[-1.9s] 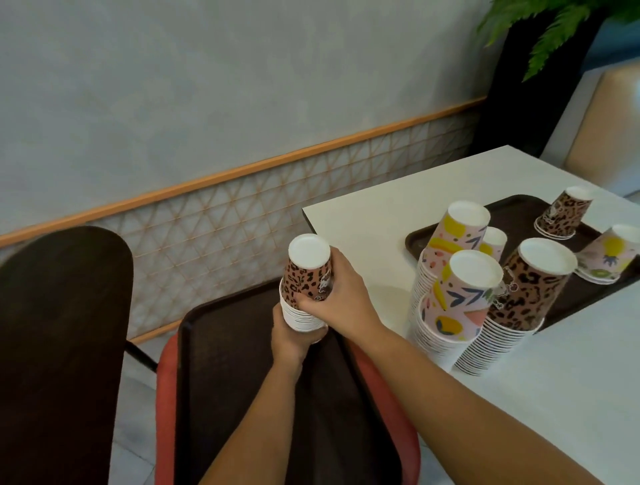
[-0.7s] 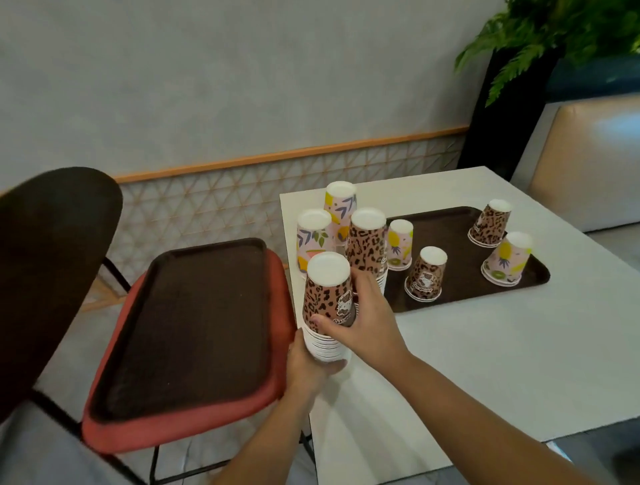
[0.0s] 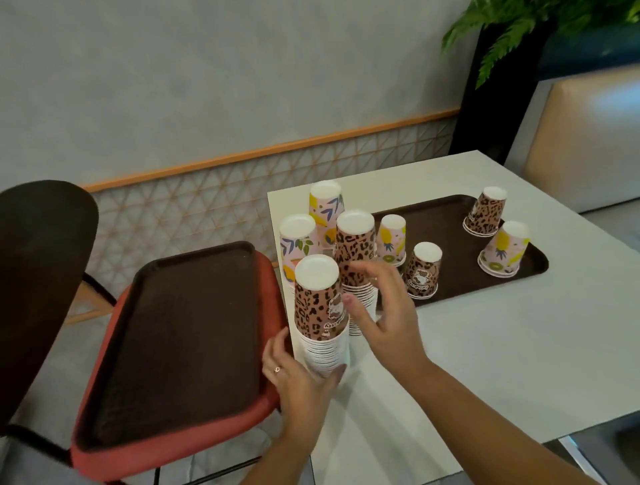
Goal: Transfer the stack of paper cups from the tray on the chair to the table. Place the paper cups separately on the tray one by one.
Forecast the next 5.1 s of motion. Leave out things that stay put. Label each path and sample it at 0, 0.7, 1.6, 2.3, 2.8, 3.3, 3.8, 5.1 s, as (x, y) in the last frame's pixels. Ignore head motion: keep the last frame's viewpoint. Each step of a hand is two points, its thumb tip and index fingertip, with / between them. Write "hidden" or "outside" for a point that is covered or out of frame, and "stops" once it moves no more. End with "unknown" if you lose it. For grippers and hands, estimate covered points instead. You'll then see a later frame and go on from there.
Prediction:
tall stack of leopard-print paper cups: (356, 268) (356, 270) (409, 290) (512, 250) (546, 221) (506, 238) (494, 239) (496, 239)
small bunch of leopard-print cups: hidden hidden hidden hidden hidden (587, 115) (503, 176) (526, 192)
left hand: (344, 368)/(287, 330) (408, 302)/(344, 281) (443, 340)/(396, 305) (542, 317)/(490, 268) (589, 274)/(529, 239) (555, 269)/(501, 238) (540, 273)/(492, 239) (546, 270)/(493, 241)
right hand: (344, 290)/(349, 261) (343, 263)/(348, 211) (413, 278)/(412, 235) (525, 210)/(539, 171) (563, 183)/(566, 150) (592, 104)/(575, 100) (494, 180)/(509, 159) (570, 98)/(569, 93)

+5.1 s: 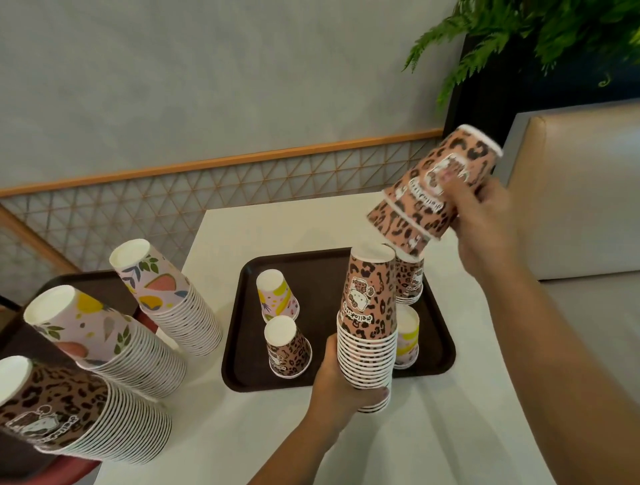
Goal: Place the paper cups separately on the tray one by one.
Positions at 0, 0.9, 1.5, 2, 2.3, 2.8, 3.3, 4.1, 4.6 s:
tall stack of leopard-print paper cups: (367, 328) (363, 311) (364, 345) (359, 320) (359, 315) (361, 342) (358, 324) (357, 317) (361, 351)
small bunch of leopard-print cups: (436, 190) hidden hidden (406, 271) hidden hidden hidden hidden hidden
small bunch of leopard-print cups: hidden hidden (378, 252) (418, 208) (407, 249) (407, 249) (407, 249) hidden hidden
small bunch of leopard-print cups: hidden hidden hidden hidden hidden (365, 274) (426, 194) (413, 244) (413, 244)
left hand: (393, 394)/(358, 332) (392, 375)/(358, 318) (391, 382)/(359, 325) (388, 377)/(354, 320) (389, 372)/(354, 315) (392, 372)/(358, 317) (388, 378)/(354, 323) (389, 370)/(351, 313) (394, 375)/(356, 321)
right hand: (439, 173)/(443, 164) (353, 262)/(360, 217) (365, 242)/(372, 227) (401, 213)/(432, 188) (386, 215)/(414, 186) (348, 270)/(357, 236) (419, 187)/(438, 173) (342, 306)/(347, 257) (356, 266)/(368, 239)

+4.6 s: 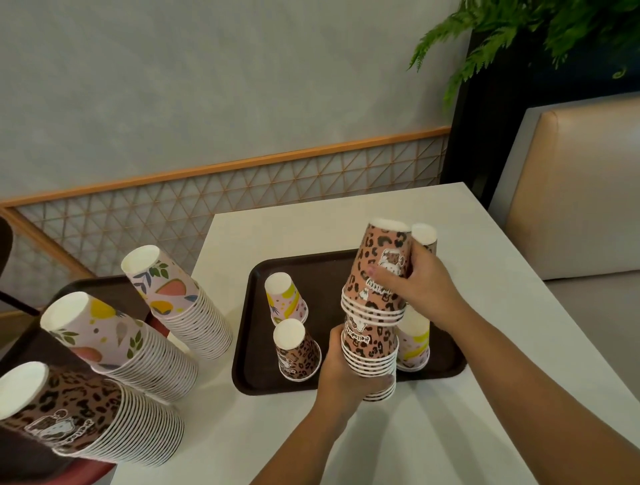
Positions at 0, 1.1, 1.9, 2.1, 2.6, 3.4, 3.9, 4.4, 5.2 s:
tall stack of leopard-print paper cups: (370, 355) (365, 321) (371, 357) (368, 339) (366, 331) (362, 321) (372, 342) (368, 329) (367, 314)
small bunch of leopard-print cups: (379, 271) (417, 237) (417, 237) (417, 237) (417, 237) hidden hidden hidden hidden
small bunch of leopard-print cups: hidden hidden (379, 266) (391, 233) (446, 176) (422, 231) (422, 231) (422, 231) hidden
small bunch of leopard-print cups: hidden hidden hidden hidden hidden hidden (384, 259) (433, 179) (428, 220)
left hand: (404, 380)/(365, 324) (396, 370)/(359, 316) (401, 369)/(367, 325) (399, 369)/(362, 326) (392, 366)/(361, 323) (389, 364)/(359, 315) (404, 375)/(364, 321) (393, 367)/(358, 317) (396, 359)/(357, 306)
right hand: (364, 269)/(375, 242) (348, 314)/(354, 256) (373, 260)/(383, 228) (391, 224)/(396, 204) (434, 175)/(468, 145) (342, 323)/(354, 276) (374, 254)/(388, 228) (413, 187)/(452, 154) (345, 324)/(358, 277)

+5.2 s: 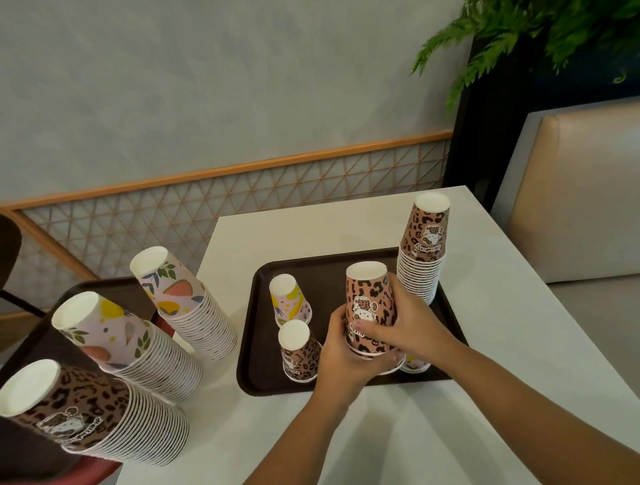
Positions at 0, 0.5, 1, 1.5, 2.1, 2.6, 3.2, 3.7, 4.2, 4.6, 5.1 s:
tall stack of leopard-print paper cups: (104, 415) (104, 415) (104, 415) (104, 415) (104, 415) (104, 415) (104, 415) (104, 415) (117, 408) (138, 404) (191, 384)
tall stack of leopard-print paper cups: (371, 315) (383, 329) (385, 297) (428, 140) (431, 206) stops
small bunch of leopard-print cups: hidden (398, 235) (435, 186) (439, 223) hidden hidden hidden hidden hidden hidden hidden
left hand: (400, 359)/(361, 307) (412, 373)/(374, 316) (413, 343)/(376, 291) (454, 194)/(410, 147) (443, 237)/(415, 201) (421, 252)/(393, 217) (276, 302)/(266, 270) (75, 401)/outside (133, 430)/(79, 381) (162, 451)/(122, 393) (200, 454)/(175, 395)
right hand: (350, 324)/(362, 278) (376, 246)/(395, 217) (410, 195)/(446, 159) (452, 157)/(453, 130) (425, 227)/(436, 193) (433, 217)/(463, 180) (303, 289)/(297, 260) (114, 363)/(117, 335) (21, 437)/(53, 357) (47, 430)/(57, 367) (132, 378)/(142, 333)

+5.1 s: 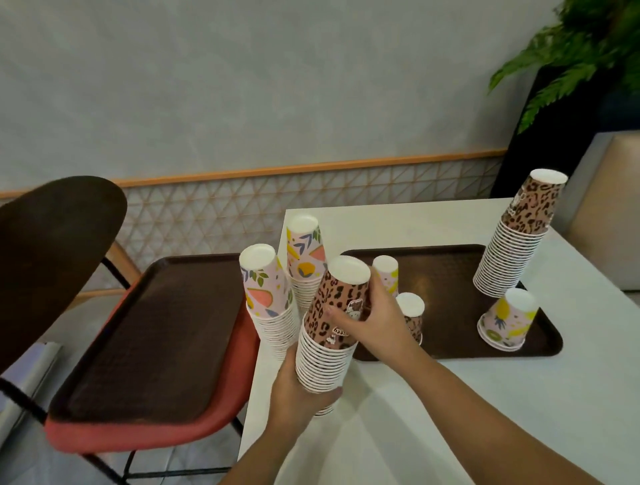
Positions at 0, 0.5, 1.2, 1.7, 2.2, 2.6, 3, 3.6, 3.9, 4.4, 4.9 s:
tall stack of leopard-print paper cups: (331, 335) (375, 313) (364, 316) (364, 311) (368, 304) (385, 303) (386, 330) (370, 311) (376, 310) (383, 338) (373, 317)
small bunch of leopard-print cups: hidden hidden (461, 208) (414, 300) (433, 306) (433, 306) (433, 306) hidden hidden hidden hidden
small bunch of leopard-print cups: hidden hidden hidden hidden hidden hidden (428, 228) (429, 298) (433, 309) stops
small bunch of leopard-print cups: hidden hidden hidden hidden hidden hidden hidden hidden hidden (451, 222) (461, 247)
left hand: (346, 395)/(318, 343) (401, 380)/(366, 327) (395, 366)/(361, 314) (392, 359)/(362, 309) (403, 354)/(365, 302) (419, 356)/(382, 307) (420, 360)/(383, 310) (410, 352)/(369, 306) (415, 350)/(375, 304) (419, 355)/(383, 312) (411, 350)/(371, 309)
right hand: (324, 310)/(342, 270) (372, 281)/(387, 243) (444, 208)/(453, 199) (397, 315)/(418, 278) (424, 263)/(433, 241) (387, 277)/(402, 242) (417, 244)/(423, 221) (414, 302)/(442, 271) (397, 260)/(410, 223) (405, 248)/(416, 230) (429, 264)/(455, 242)

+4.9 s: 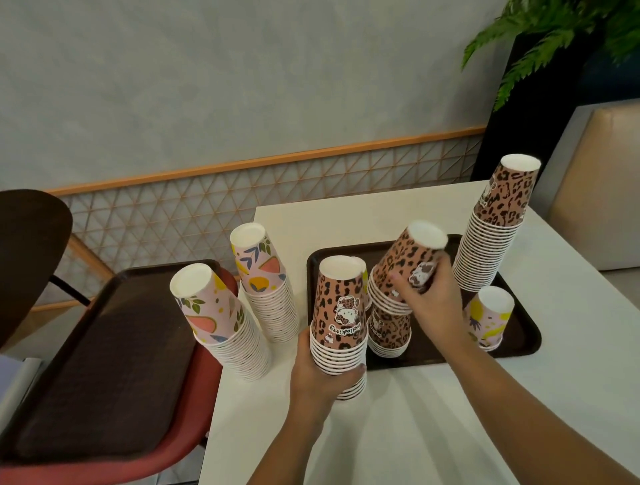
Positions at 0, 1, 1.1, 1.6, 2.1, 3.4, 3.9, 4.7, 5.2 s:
tall stack of leopard-print paper cups: (339, 328) (351, 332) (351, 354) (347, 326) (348, 317) (343, 322) (347, 307) (354, 320) (353, 318)
small bunch of leopard-print cups: (406, 268) (409, 307) (409, 307) (409, 307) hidden hidden hidden hidden hidden
small bunch of leopard-print cups: hidden hidden (358, 283) (420, 241) (395, 303) hidden hidden hidden hidden
small bunch of leopard-print cups: hidden hidden hidden hidden hidden hidden hidden (425, 206) (407, 283)
left hand: (370, 372)/(331, 324) (386, 368)/(342, 310) (386, 370)/(344, 314) (379, 369)/(340, 320) (383, 360)/(342, 310) (373, 355)/(334, 313) (385, 342)/(344, 297) (389, 359)/(345, 309) (382, 354)/(342, 307)
right hand: (391, 272)/(419, 245) (337, 307)/(354, 265) (342, 297)/(359, 258) (395, 252)/(427, 223) (359, 282)/(383, 229) (385, 309)/(418, 267) (337, 305)/(359, 238) (398, 221)/(427, 194) (386, 301)/(414, 261)

